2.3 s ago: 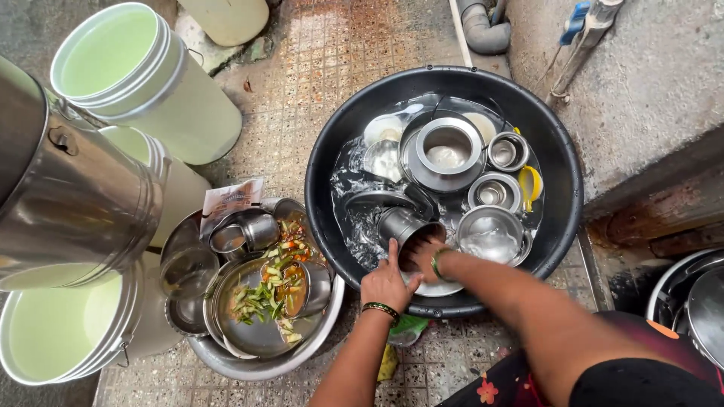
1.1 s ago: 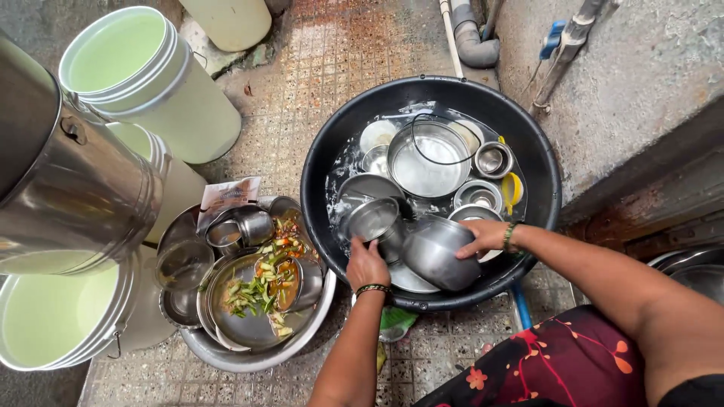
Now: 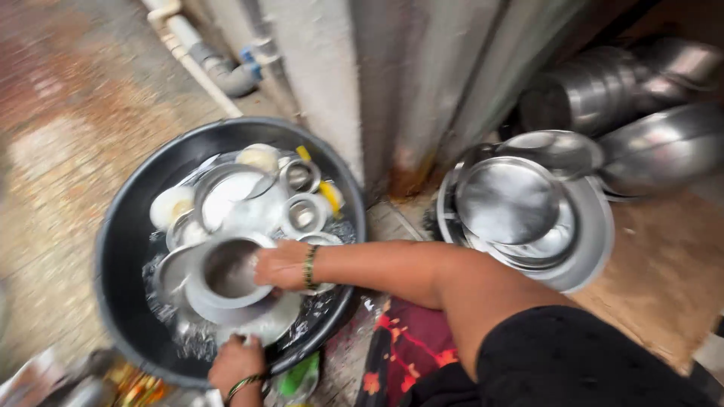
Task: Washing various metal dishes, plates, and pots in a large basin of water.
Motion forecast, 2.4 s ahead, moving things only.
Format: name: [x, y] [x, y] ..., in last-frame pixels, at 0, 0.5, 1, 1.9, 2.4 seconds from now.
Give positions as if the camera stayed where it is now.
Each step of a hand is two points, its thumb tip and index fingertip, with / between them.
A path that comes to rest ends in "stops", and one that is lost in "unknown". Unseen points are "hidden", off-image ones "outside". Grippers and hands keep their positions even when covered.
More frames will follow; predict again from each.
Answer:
round steel pot with flared neck: [232, 279] [272, 286] [289, 282] [268, 278] [206, 294]
left hand: [253, 337]/[244, 340] [239, 338]/[214, 324] [245, 342]/[208, 315] [241, 339]/[207, 322] [223, 310]/[233, 299]
right hand: [274, 289]/[266, 282] [286, 266]/[278, 261] [284, 270]/[282, 255] [305, 279]/[305, 268] [239, 274]/[224, 259]

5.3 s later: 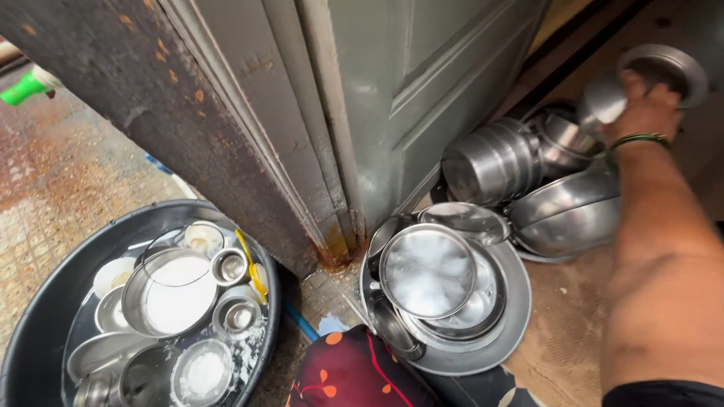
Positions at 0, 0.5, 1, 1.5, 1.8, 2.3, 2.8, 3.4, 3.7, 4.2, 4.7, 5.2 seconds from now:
round steel pot with flared neck: [637, 93] [607, 121] [581, 155] stops
wide straight-sided steel container: [170, 292] [170, 292] [170, 292] [170, 292] [170, 292] [160, 275] [135, 362] outside outside outside outside outside
right hand: [600, 130]/[626, 76] [587, 149]/[618, 98] [521, 155]/[516, 137] [227, 298]/[213, 283] [189, 330]/[179, 311] [182, 251]/[186, 254] [163, 291]/[174, 296] outside/[178, 390] outside outside [227, 397]/[205, 406] [252, 376]/[240, 358]

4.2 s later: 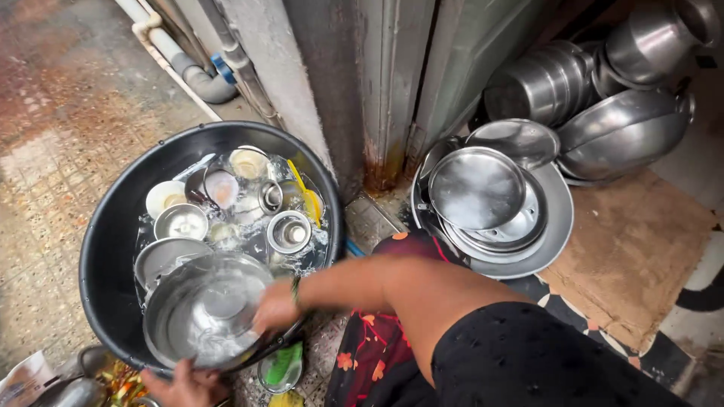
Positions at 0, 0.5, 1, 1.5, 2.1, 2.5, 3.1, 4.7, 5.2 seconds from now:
wide straight-sided steel container: [209, 312] [212, 328] [150, 324] [213, 310] [250, 262] [254, 299] [279, 263] [269, 284] [259, 296]
left hand: [198, 355]/[155, 361] [197, 358]/[157, 366] [177, 347]/[110, 354] [189, 366]/[175, 362] [283, 303]/[273, 294] [260, 312]/[243, 309] [240, 310]/[227, 307] unknown
right hand: [261, 332]/[257, 331] [288, 298]/[268, 305] [303, 286]/[288, 272] [236, 235]/[230, 251] [249, 234]/[224, 216] [268, 321]/[219, 302] [280, 218]/[272, 212] [274, 322]/[248, 293] [254, 308]/[237, 292]

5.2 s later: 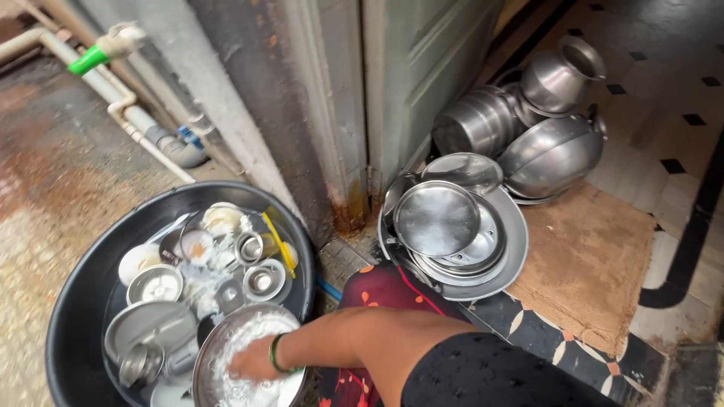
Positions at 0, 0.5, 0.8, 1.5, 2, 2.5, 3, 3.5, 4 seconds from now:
wide straight-sided steel container: [249, 360] [276, 350] [271, 348] [268, 346] [268, 346] [257, 346] [254, 349] [220, 370] [174, 376]
left hand: [239, 391]/[213, 376] outside/[209, 390] outside/[201, 393] [234, 406]/[199, 390] [234, 406]/[201, 389] [232, 406]/[198, 396] [226, 400]/[202, 385] [209, 400]/outside [188, 403]/outside
right hand: [243, 372]/[226, 356] [249, 354]/[243, 354] [237, 355]/[234, 356] [249, 348]/[245, 351] [304, 339]/[304, 339] [260, 342]/[246, 322] [297, 382]/[293, 370] [258, 389]/[254, 379] [242, 392]/[234, 386]

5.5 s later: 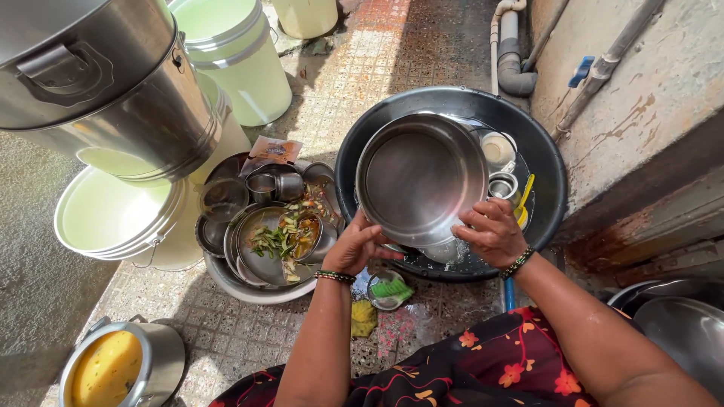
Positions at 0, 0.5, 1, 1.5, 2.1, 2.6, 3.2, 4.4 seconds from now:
wide straight-sided steel container: [421, 180] [407, 157] [419, 163] [431, 173] [444, 203] [428, 202] [377, 188] [519, 170]
left hand: [381, 228]/[383, 201] [379, 220]/[353, 180] [387, 224]/[363, 187] [408, 237]/[382, 200] [412, 254]/[389, 216] [400, 251]/[373, 220] [367, 239]/[336, 215] [378, 207]/[379, 207]
right hand: [463, 228]/[455, 231] [488, 192]/[492, 167] [461, 217]/[459, 193] [456, 204]/[463, 190] [419, 244]/[417, 243] [426, 241]/[422, 239] [453, 218]/[440, 218] [563, 180]/[557, 175]

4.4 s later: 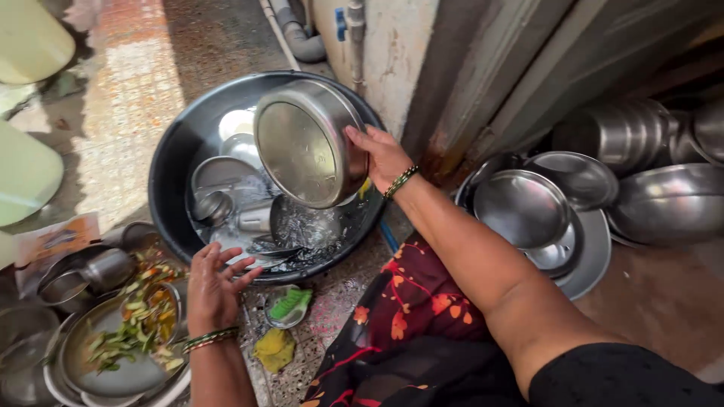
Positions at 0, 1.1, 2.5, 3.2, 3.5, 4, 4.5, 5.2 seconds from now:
wide straight-sided steel container: [310, 144] [537, 202] hidden hidden [512, 193] stops
steel mixer jar with black handle: [264, 218] [264, 218] [264, 218] [271, 212] [261, 201] [247, 192] [258, 168] [412, 128]
left hand: [213, 247]/[218, 244] [218, 253]/[222, 252] [309, 271]/[289, 266] [312, 272]/[296, 270] [311, 268]/[293, 266] [308, 267]/[293, 255] [303, 273]/[291, 267] [292, 271]/[285, 266]
right hand: [357, 130]/[352, 128] [517, 242]/[526, 232] [278, 256]/[290, 250] [305, 182]/[300, 186] [300, 164]/[295, 168] [318, 201]/[308, 204] [311, 196]/[313, 191] [417, 157]/[434, 150]

